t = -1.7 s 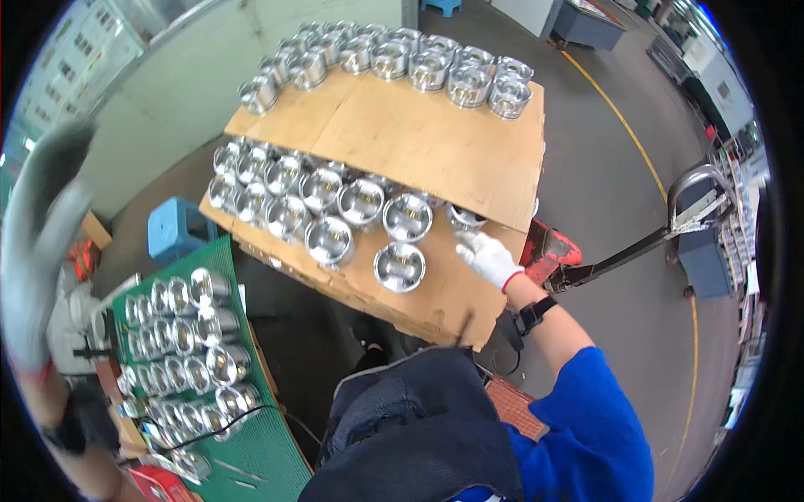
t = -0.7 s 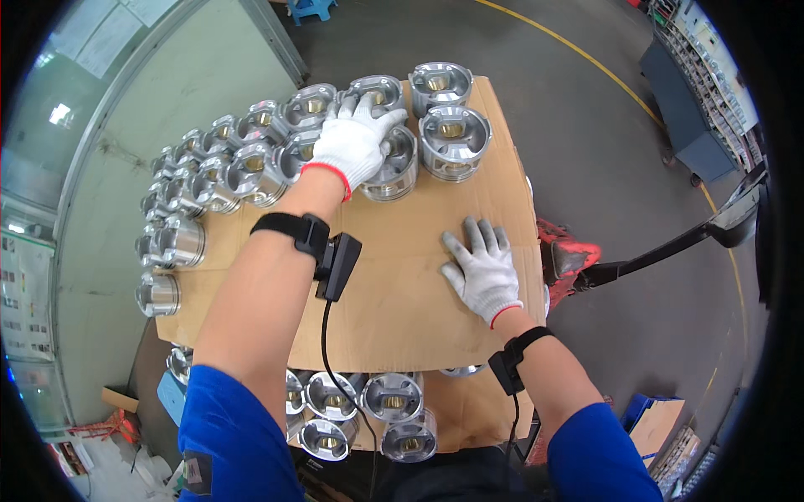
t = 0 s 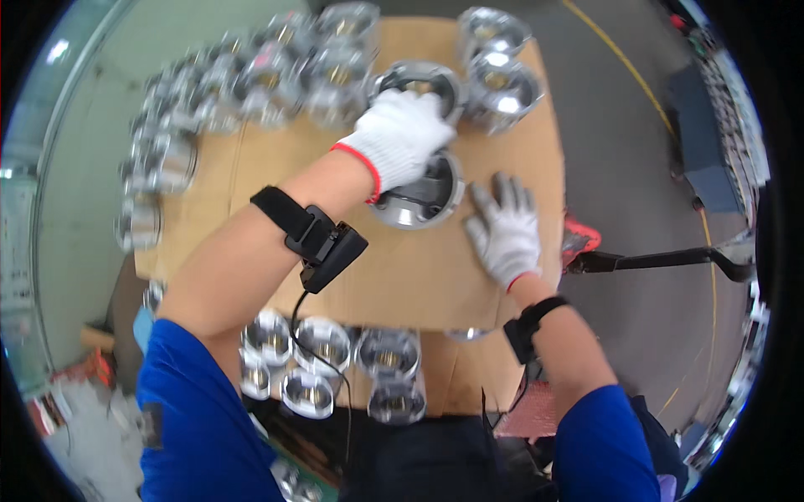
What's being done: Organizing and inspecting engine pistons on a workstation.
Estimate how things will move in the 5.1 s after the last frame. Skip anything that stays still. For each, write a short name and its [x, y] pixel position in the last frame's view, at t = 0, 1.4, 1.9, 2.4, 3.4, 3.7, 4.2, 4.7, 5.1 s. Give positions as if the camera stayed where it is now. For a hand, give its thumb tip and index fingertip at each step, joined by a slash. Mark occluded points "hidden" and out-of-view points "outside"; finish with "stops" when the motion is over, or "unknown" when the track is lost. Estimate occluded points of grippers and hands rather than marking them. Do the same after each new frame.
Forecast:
pair of silver pistons: [416, 144] outside hidden hidden hidden hidden outside stops
silver piston: [502, 93] [502, 93] [502, 93] [502, 93] [488, 120] [416, 269] outside outside outside
silver piston: [492, 36] [492, 36] [492, 36] [492, 36] [472, 49] [414, 160] outside outside outside
left hand: [419, 150]/[430, 137] outside outside/[234, 496] [374, 175]/[401, 116] [463, 103]/[491, 69] [411, 229]/[441, 189] outside/[352, 501] outside outside
right hand: [471, 222]/[476, 187] [384, 266]/[375, 235] [487, 217]/[496, 179] [476, 229]/[485, 194] [468, 239]/[477, 203] [485, 233]/[487, 204] [520, 150]/[516, 122] [511, 224]/[506, 198] [548, 349]/[544, 323]

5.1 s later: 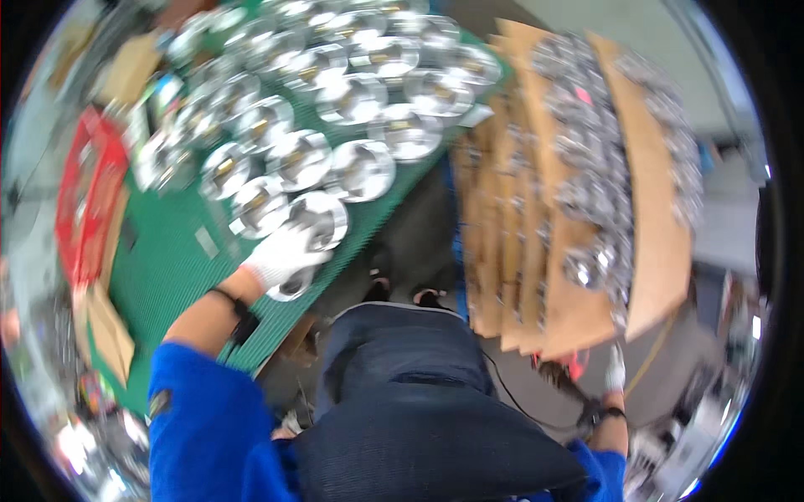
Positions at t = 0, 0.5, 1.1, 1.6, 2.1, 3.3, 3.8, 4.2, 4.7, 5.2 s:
silver piston: [288, 274] [305, 279] hidden hidden hidden hidden [290, 266] stops
silver piston: [315, 221] [345, 229] hidden hidden hidden hidden [322, 221] stops
pair of silver pistons: [692, 213] [692, 213] [692, 213] [692, 213] [692, 213] [619, 227] [348, 404] [249, 354] [159, 212] [154, 205]
left hand: [319, 259]/[330, 249] [371, 288]/[392, 257] [507, 294]/[525, 276] [639, 195]/[648, 194] [686, 201]/[695, 205] [618, 238]/[617, 224] [359, 411]/[356, 390] [259, 363]/[252, 347] [162, 217]/[155, 205] [203, 242]/[191, 225]
right hand: [602, 356]/[611, 345] [566, 375]/[573, 367] [664, 413]/[670, 397] [638, 276]/[644, 271] unknown

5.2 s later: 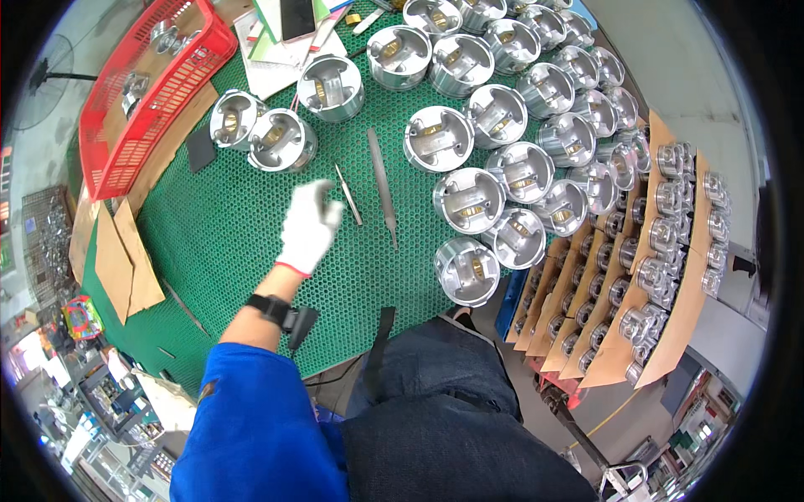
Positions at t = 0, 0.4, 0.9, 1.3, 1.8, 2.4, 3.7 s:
silver piston: [466, 271] [466, 271] [466, 271] [466, 271] [453, 266] [357, 151] hidden
flat metal file: [382, 186] [382, 186] [352, 206] [270, 254] [248, 252] [248, 232] hidden
thin metal deburring tool: [348, 195] [346, 182] [298, 227] [266, 260] [239, 263] hidden hidden
left hand: [330, 203]/[315, 176] [357, 198]/[337, 177] [343, 225]/[331, 220] [274, 266]/[263, 266] [250, 265]/[240, 265] [243, 263]/[233, 262] [627, 306]/[638, 302]
right hand: [566, 450]/[562, 449] [566, 430]/[568, 422] [558, 439]/[557, 427] [546, 343]/[545, 322] [466, 295]/[464, 277] [370, 198]/[373, 198] [602, 353]/[609, 343]

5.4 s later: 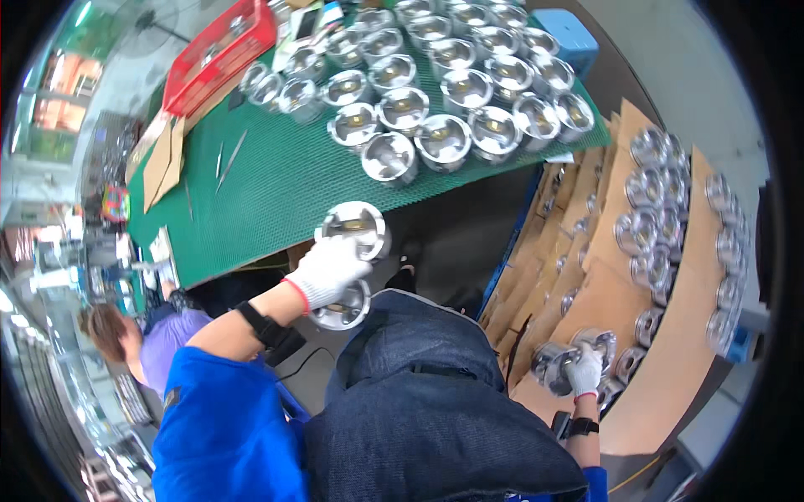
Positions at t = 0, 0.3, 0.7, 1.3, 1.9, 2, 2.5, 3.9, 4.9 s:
pair of silver pistons: [345, 266] [268, 282] [241, 236] [267, 158] [263, 148] [265, 148] hidden hidden hidden
pair of silver pistons: [574, 360] [517, 313] [325, 202] [310, 151] stops
pair of silver pistons: [651, 230] [651, 230] [651, 230] [651, 230] [651, 230] [651, 230] [651, 230] [627, 261] [601, 262]
silver piston: [664, 223] [664, 223] [664, 223] [664, 223] [664, 223] [664, 223] [664, 223] [646, 224] [600, 207]
left hand: [372, 277]/[368, 262] [278, 295]/[284, 282] [255, 249]/[259, 241] [274, 171]/[281, 160] [285, 163]/[295, 143] [295, 167]/[307, 146] [506, 220]/[532, 211] [620, 245]/[632, 264] [584, 254]/[604, 255]
right hand: [572, 356]/[578, 344] [512, 321]/[508, 310] [331, 216]/[334, 214] [351, 190]/[343, 172] [464, 381]/[477, 374] [471, 381]/[484, 374] [621, 349]/[636, 343] [651, 354]/[663, 358] [652, 353]/[664, 354]

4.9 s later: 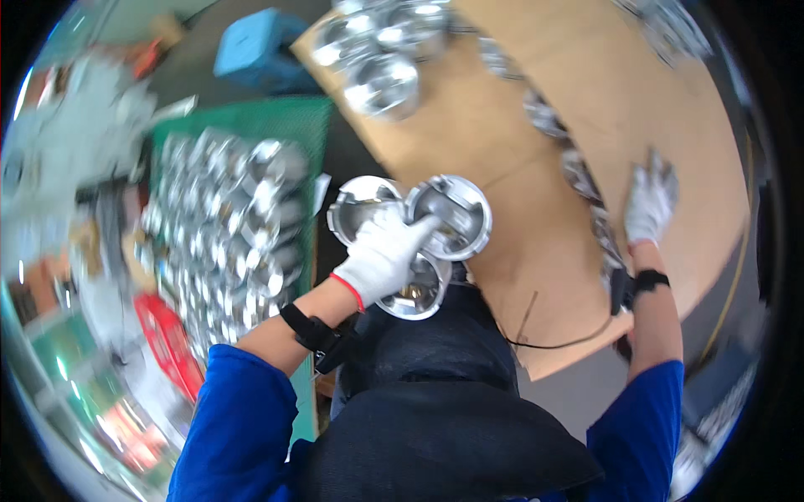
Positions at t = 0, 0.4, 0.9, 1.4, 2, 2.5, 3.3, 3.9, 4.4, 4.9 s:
pair of silver pistons: [430, 248] [354, 385] [330, 420] [288, 394] [283, 387] [285, 389] [284, 389] [249, 361] [243, 354] [243, 354]
silver piston: [367, 212] [309, 395] [322, 442] [284, 412] [275, 411] [275, 411] [275, 411] [275, 411] [273, 411] [218, 380]
left hand: [413, 257]/[437, 221] [353, 395]/[341, 372] [339, 431]/[317, 417] [292, 403]/[275, 393] [274, 429]/[264, 424] [253, 393]/[244, 385] [255, 383]/[248, 383] [288, 414]/[290, 410] [288, 412]/[292, 403] [229, 373]/[232, 373]
right hand: [638, 168]/[654, 149] [660, 129]/[673, 115] [607, 129]/[614, 98] [349, 353]/[343, 329] [288, 399]/[282, 395] [285, 401]/[284, 398] [285, 403]/[282, 401] [250, 377]/[243, 376] [242, 385]/[235, 385] [308, 404]/[299, 397]

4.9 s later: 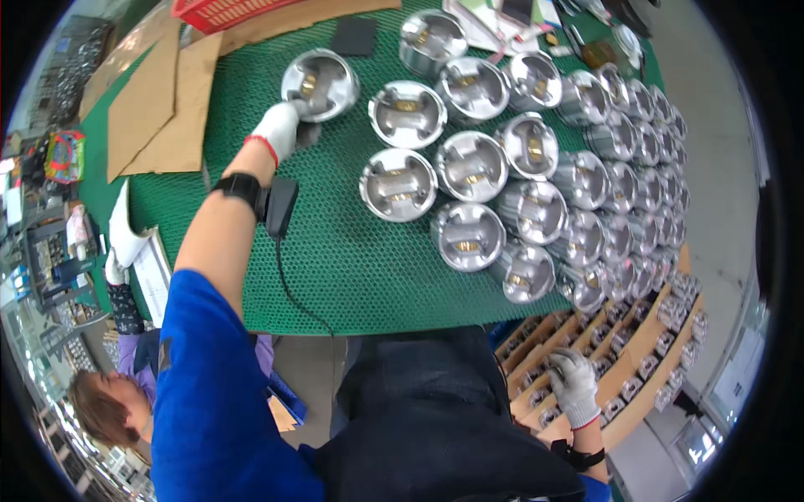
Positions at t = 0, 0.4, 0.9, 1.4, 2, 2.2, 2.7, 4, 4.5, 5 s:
silver piston: [319, 84] [336, 82] stops
pair of silver pistons: hidden hidden [673, 305] [673, 305] [673, 305] [673, 305] [664, 301] [396, 327] [297, 199] hidden
left hand: [318, 101]/[318, 108] [315, 173]/[322, 182] [542, 369]/[535, 364] [635, 390]/[644, 379] [664, 311]/[669, 316] [665, 307]/[666, 314] [660, 300]/[664, 299] [406, 336]/[388, 317] [324, 204]/[330, 166] [375, 224]/[405, 197]
right hand: [550, 373]/[553, 359] [523, 413]/[526, 410] [555, 403]/[558, 394] [582, 409]/[589, 404] [625, 392]/[628, 398] [626, 392]/[628, 397] [626, 392]/[630, 397] [606, 363]/[608, 350] [619, 378]/[619, 356] unknown

